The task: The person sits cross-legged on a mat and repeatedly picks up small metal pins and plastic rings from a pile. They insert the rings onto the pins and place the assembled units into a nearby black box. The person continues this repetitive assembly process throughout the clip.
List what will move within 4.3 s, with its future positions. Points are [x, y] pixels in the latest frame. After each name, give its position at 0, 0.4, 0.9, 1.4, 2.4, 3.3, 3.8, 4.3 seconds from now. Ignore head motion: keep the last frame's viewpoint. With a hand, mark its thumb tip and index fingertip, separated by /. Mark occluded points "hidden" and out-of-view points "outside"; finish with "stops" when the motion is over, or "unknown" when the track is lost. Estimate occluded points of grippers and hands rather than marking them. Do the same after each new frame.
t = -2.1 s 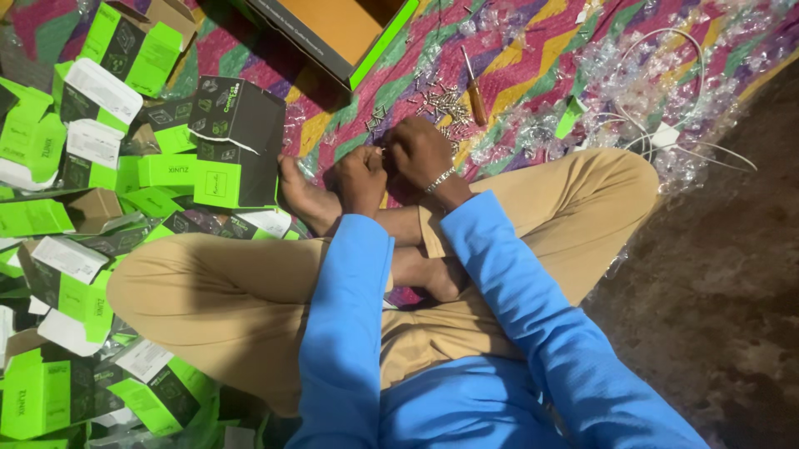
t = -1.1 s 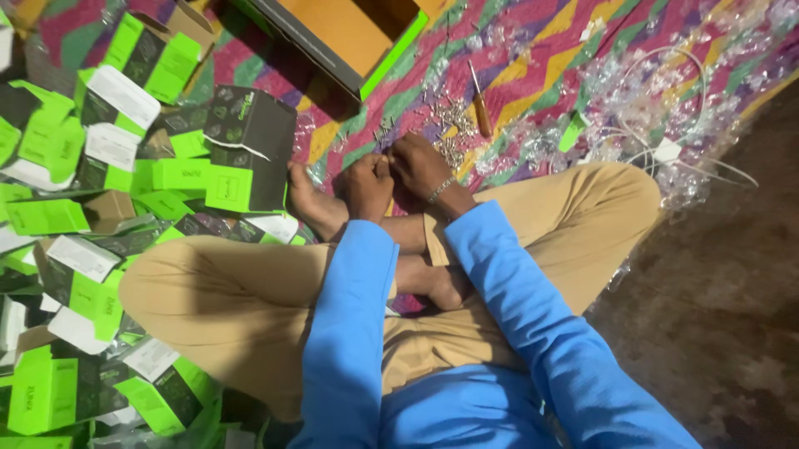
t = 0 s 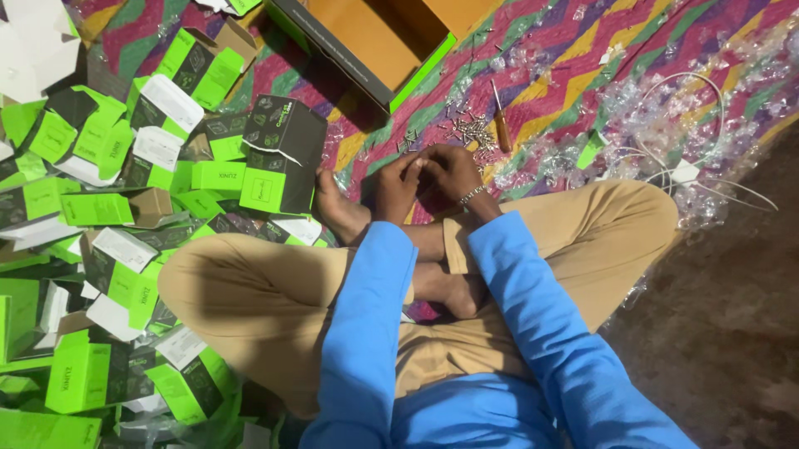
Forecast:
left hand: [418, 160]/[417, 152] [405, 165]/[403, 168] [405, 170]/[403, 170] [407, 169]/[405, 169] [407, 155]/[407, 146] [415, 157]/[412, 156] [411, 158]/[411, 151] [422, 174]/[414, 175]
right hand: [425, 160]/[425, 154] [415, 171]/[412, 162] [418, 171]/[416, 165] [418, 169]/[417, 165] [447, 153]/[445, 150] [444, 145]/[441, 140] [439, 145]/[440, 138] [432, 147]/[425, 137]

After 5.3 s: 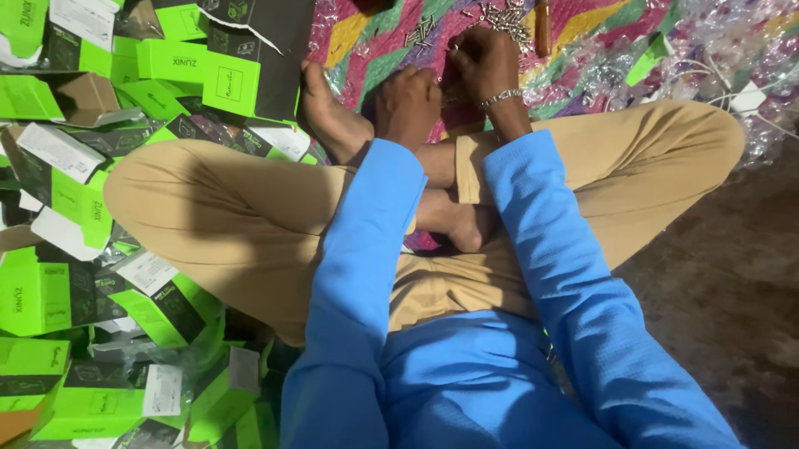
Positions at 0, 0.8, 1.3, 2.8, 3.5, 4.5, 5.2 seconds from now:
small metal pin: [454, 46] [432, 65] [444, 47] [430, 64] [430, 70] [426, 73] [415, 58]
small ring: [438, 80] [424, 69] [415, 64] [428, 64] [432, 72] [428, 75] hidden
left hand: [432, 81]/[431, 73] [417, 57]/[429, 58] [414, 57]/[425, 52] [429, 62]/[431, 61] [426, 69]/[426, 69] [419, 66]/[420, 67] [407, 60]/[417, 45]
right hand: [451, 49]/[455, 42] [436, 64]/[431, 56] [445, 53]/[442, 42] [436, 67]/[441, 60] [456, 68]/[444, 61] [447, 70]/[439, 63] [424, 77]/[426, 57]

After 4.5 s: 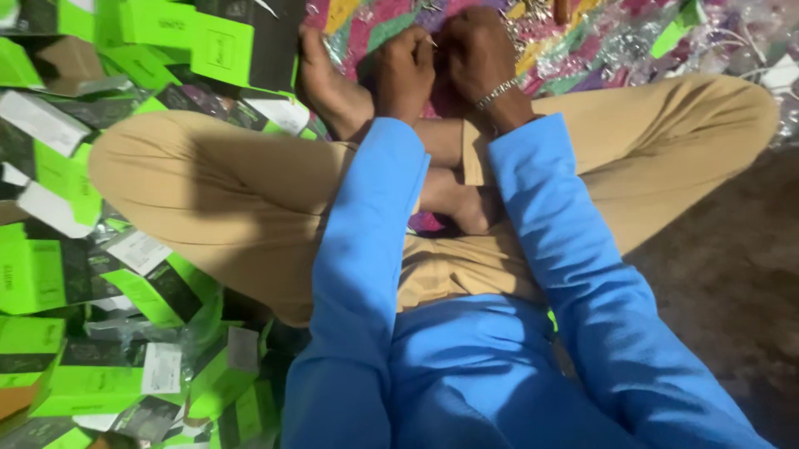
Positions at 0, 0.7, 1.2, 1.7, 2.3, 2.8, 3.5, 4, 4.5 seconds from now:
small metal pin: [433, 42] [423, 26] [434, 27] [435, 34] hidden hidden hidden hidden hidden
small metal pin: hidden hidden hidden hidden hidden [461, 65] [449, 34] [443, 49] hidden
left hand: [426, 35]/[427, 36] [414, 29]/[424, 12] [431, 29]/[439, 42] [428, 31]/[422, 45] [428, 32]/[424, 42] [439, 5]/[437, 1] [451, 43]/[451, 33] [434, 52]/[438, 51] [432, 56]/[436, 58]
right hand: [457, 39]/[448, 31] [432, 47]/[434, 24] [437, 38]/[440, 29] [466, 8]/[449, 28] [466, 4]/[455, 26] [471, 64]/[472, 48] [459, 32]/[459, 35] [464, 51]/[451, 30] [462, 54]/[450, 36]

